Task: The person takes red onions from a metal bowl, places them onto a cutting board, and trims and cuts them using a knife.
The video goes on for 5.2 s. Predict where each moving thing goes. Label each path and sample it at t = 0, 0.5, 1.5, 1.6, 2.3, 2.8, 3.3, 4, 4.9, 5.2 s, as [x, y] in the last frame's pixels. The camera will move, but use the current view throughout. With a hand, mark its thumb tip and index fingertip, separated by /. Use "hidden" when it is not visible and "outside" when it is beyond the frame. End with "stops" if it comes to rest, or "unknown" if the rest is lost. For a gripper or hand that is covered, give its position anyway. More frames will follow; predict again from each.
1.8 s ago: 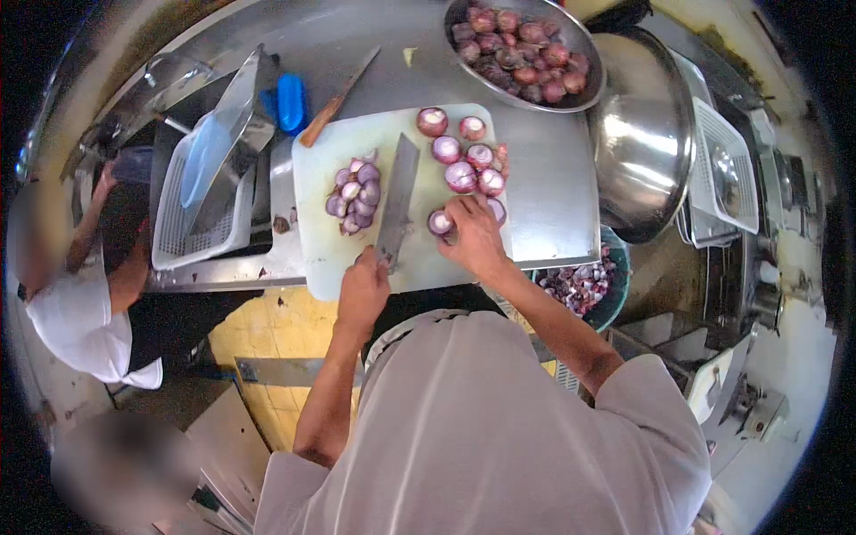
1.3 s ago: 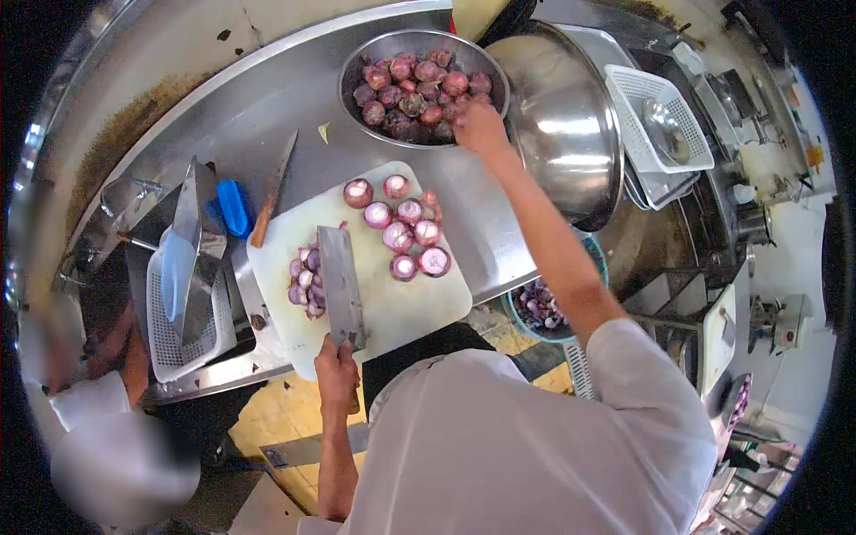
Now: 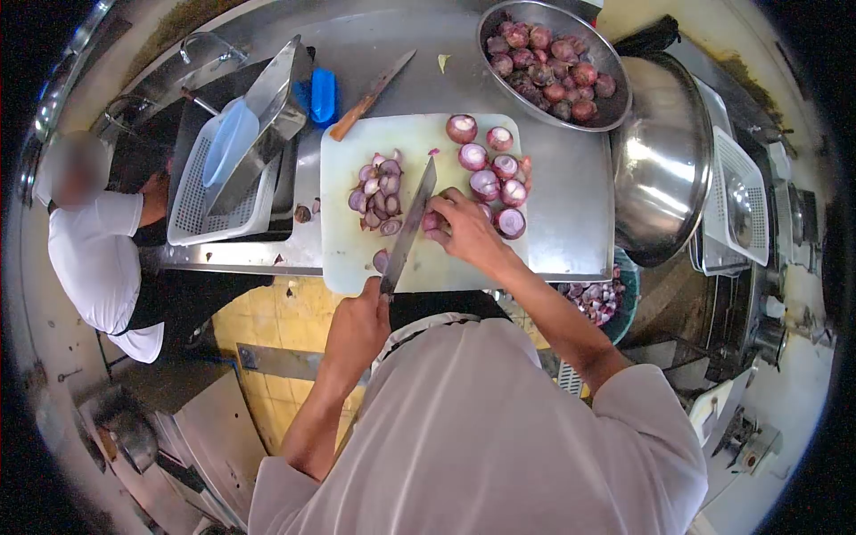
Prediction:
steel cleaver: [409, 225] [426, 180] [404, 232] [405, 231] [414, 206] [405, 200] [401, 199] [401, 215] [409, 193] [384, 200]
red onion: [433, 222] [435, 227] [429, 224] [428, 225] [497, 252] stops
red onion: hidden hidden hidden hidden hidden [594, 72] [560, 80] [432, 209] [440, 218] [421, 207]
left hand: [384, 296]/[378, 290] [410, 250]/[406, 242] [381, 305]/[375, 298] [384, 304]/[379, 297] [401, 267]/[394, 268] [394, 258]/[391, 257] [389, 259]/[383, 262] [376, 285]/[372, 281] [389, 253]/[385, 250] [371, 261]/[366, 264]
right hand: [435, 232]/[431, 209] [439, 240]/[434, 212] [432, 233]/[426, 211] [431, 235]/[425, 213] [498, 272]/[499, 253] [589, 86]/[593, 66] [567, 80]/[562, 64] [431, 221]/[429, 192] [441, 231]/[448, 207] [422, 221]/[425, 194]

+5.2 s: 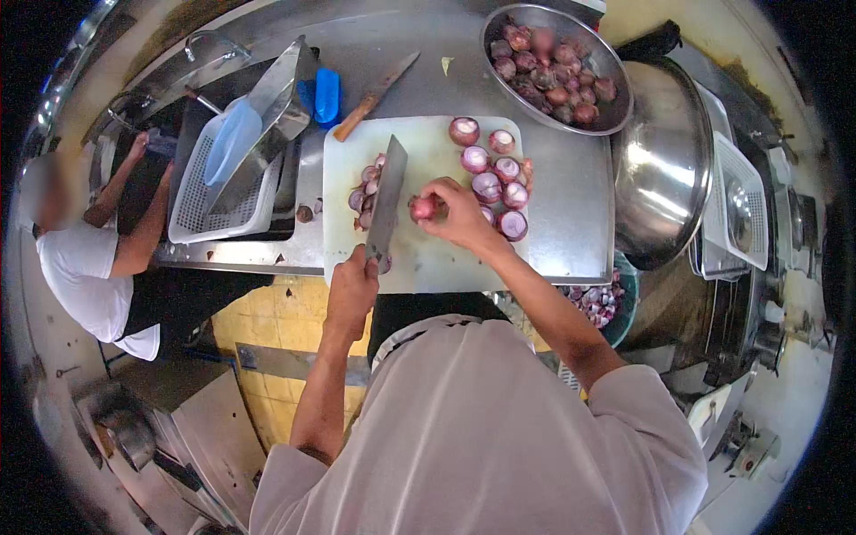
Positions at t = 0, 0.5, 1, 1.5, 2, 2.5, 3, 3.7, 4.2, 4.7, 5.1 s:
steel cleaver: [387, 201] [396, 228] [404, 196] [396, 213] [393, 213] [388, 207] [401, 230] [385, 210] [400, 223] [423, 197] [390, 210]
red onion: [423, 209] [421, 212] [436, 216] [444, 112] stops
red onion: hidden hidden hidden hidden hidden [425, 213] [426, 219] [421, 208] [433, 218] [433, 220] [434, 181]
left hand: [373, 261]/[368, 265] [370, 304]/[364, 300] [387, 257]/[383, 252] [386, 272]/[383, 273] [384, 274]/[379, 273] [377, 271]/[371, 273] [382, 304]/[377, 300] [377, 270]/[374, 268] [379, 295]/[374, 290] [407, 268]/[403, 263] [382, 269]/[379, 268]
right hand: [424, 222]/[427, 196] [425, 223]/[423, 200] [434, 228]/[438, 205] [443, 125]/[441, 114] [577, 116]/[581, 94] [426, 224]/[425, 200] [431, 228]/[424, 205] [422, 224]/[422, 197] [433, 224]/[431, 205] [434, 228]/[431, 208] [440, 193]/[442, 175]

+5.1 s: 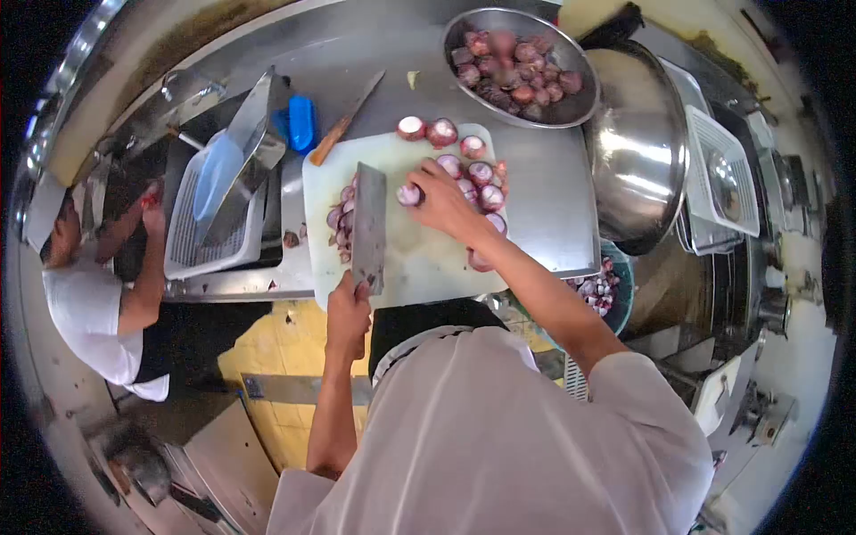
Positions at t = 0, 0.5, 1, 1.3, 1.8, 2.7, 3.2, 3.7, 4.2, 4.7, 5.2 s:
steel cleaver: [369, 227] [370, 226] [383, 237] [362, 234] [374, 242] [371, 233] [373, 237] [388, 248] [377, 235] [375, 233] [380, 241]
red onion: [409, 194] [415, 154] stops
red onion: hidden hidden [523, 87] [412, 211] [404, 221] [405, 219] [407, 229] [410, 228] [421, 216] [422, 179] [422, 179]
left hand: [368, 285]/[365, 284] [368, 284]/[367, 284] [378, 298]/[376, 301] [362, 294]/[358, 299] [361, 315]/[356, 308] [368, 295]/[362, 297] [366, 306]/[361, 306] [381, 320]/[376, 320] [375, 294]/[369, 293] [375, 293]/[368, 291] [374, 302]/[370, 300]
right hand: [416, 204]/[415, 187] [496, 93]/[494, 81] [508, 91]/[521, 80] [415, 220]/[408, 198] [406, 235]/[399, 208] [408, 237]/[404, 212] [409, 242]/[406, 220] [412, 243]/[409, 216] [426, 224]/[423, 204] [512, 87]/[512, 72] [452, 161]/[453, 133]

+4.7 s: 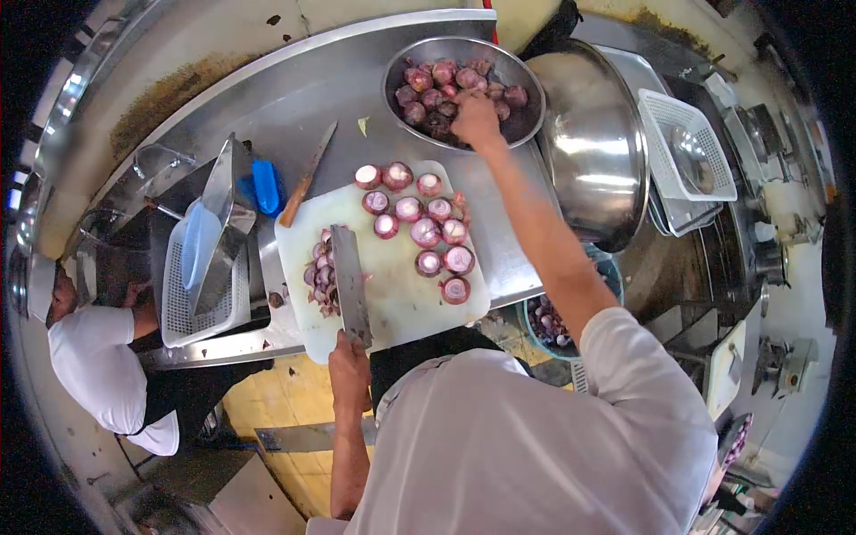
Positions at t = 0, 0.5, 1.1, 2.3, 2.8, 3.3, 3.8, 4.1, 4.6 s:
steel cleaver: [349, 284] [355, 291] [351, 303] [354, 297] [366, 292] [367, 282] [367, 285] [365, 285] [332, 285]
red onion: hidden [406, 193] [383, 275] [384, 275] [387, 277] [408, 227] [416, 199] stops
left hand: [358, 340]/[353, 339] [359, 348]/[355, 347] [354, 370]/[348, 368] [357, 364]/[352, 364] [370, 358]/[366, 357] [371, 339]/[366, 341] [371, 340]/[365, 343] [370, 340]/[365, 343] [344, 342]/[343, 347]
right hand: [455, 118]/[453, 103] [403, 208]/[400, 180] [381, 286]/[370, 265] [386, 289]/[378, 269] [389, 291]/[377, 271] [402, 245]/[409, 222] [473, 125]/[476, 114] [476, 135]/[479, 118] [388, 274]/[380, 240]

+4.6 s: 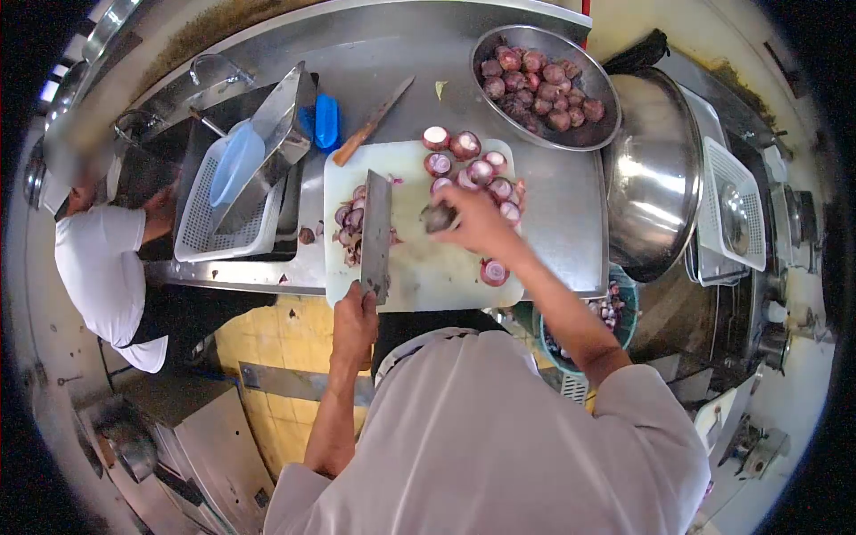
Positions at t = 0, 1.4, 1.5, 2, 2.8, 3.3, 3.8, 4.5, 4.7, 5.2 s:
steel cleaver: [376, 234] [383, 241] [385, 245] [395, 267] [406, 249] [403, 250] [382, 238] [399, 240] [399, 227] [387, 237]
red onion: [437, 217] [420, 241] [421, 243] [423, 246] [454, 215] stops
red onion: hidden hidden hidden hidden hidden hidden [425, 238] [415, 253] stops
left hand: [373, 295]/[370, 300] [376, 304]/[370, 303] [376, 310]/[370, 311] [383, 337]/[378, 335] [393, 313]/[391, 312] [390, 310]/[387, 317] [373, 300]/[370, 305] [390, 308]/[385, 309] [391, 285]/[385, 285] [378, 301]/[373, 301]
right hand: [440, 237]/[441, 201] [419, 256]/[416, 230] [422, 256]/[417, 232] [422, 257]/[419, 235] [505, 171]/[508, 153] [546, 124]/[553, 105] [427, 255]/[422, 223] [419, 267]/[411, 240] stops

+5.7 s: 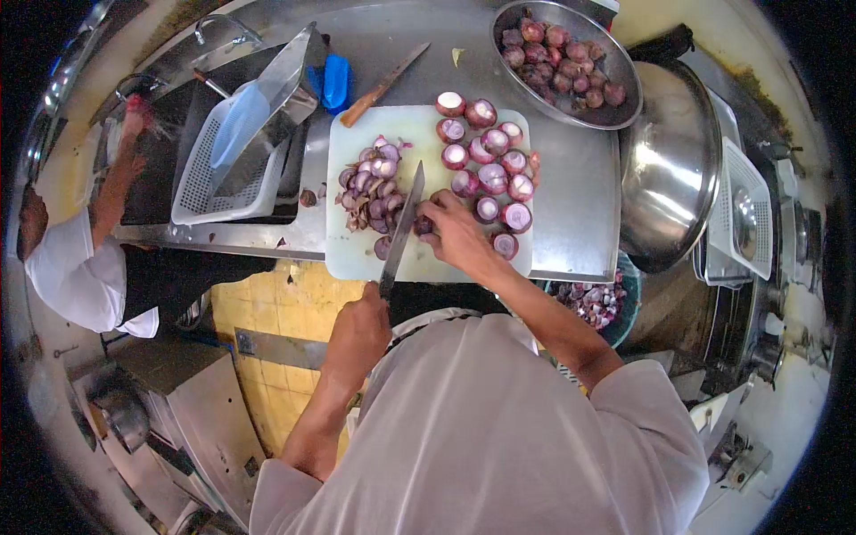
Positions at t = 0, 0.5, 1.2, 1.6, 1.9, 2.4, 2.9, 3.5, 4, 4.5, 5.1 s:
steel cleaver: [403, 229] [407, 199] [409, 207] [384, 175] [384, 176] [338, 160] [341, 192] [362, 184] [501, 164] [619, 216] [373, 165]
red onion: [424, 225] [458, 204] [492, 164] stops
pile of onion trimmings: [372, 187] [372, 187] [372, 187] [372, 187] [372, 187] [372, 187] [375, 186] [383, 185] [471, 174] [590, 304] [590, 304]
left hand: [383, 303]/[378, 300] [396, 260]/[394, 251] [395, 267]/[395, 267] [380, 248]/[376, 252] [380, 250]/[377, 254] [329, 245]/[329, 250] [336, 261]/[334, 249] [363, 241]/[364, 241] [440, 262]/[451, 251] [548, 268]/[552, 257] [356, 246]/[349, 221]
right hand: [431, 239]/[422, 211] [458, 223]/[470, 190] [489, 229]/[497, 208] [488, 223]/[496, 206] [492, 222]/[500, 205] [440, 256]/[445, 218] [375, 244]/[364, 198] [360, 215]/[376, 154] [478, 232]/[559, 186] [648, 349]/[654, 354] [626, 302]/[639, 299]

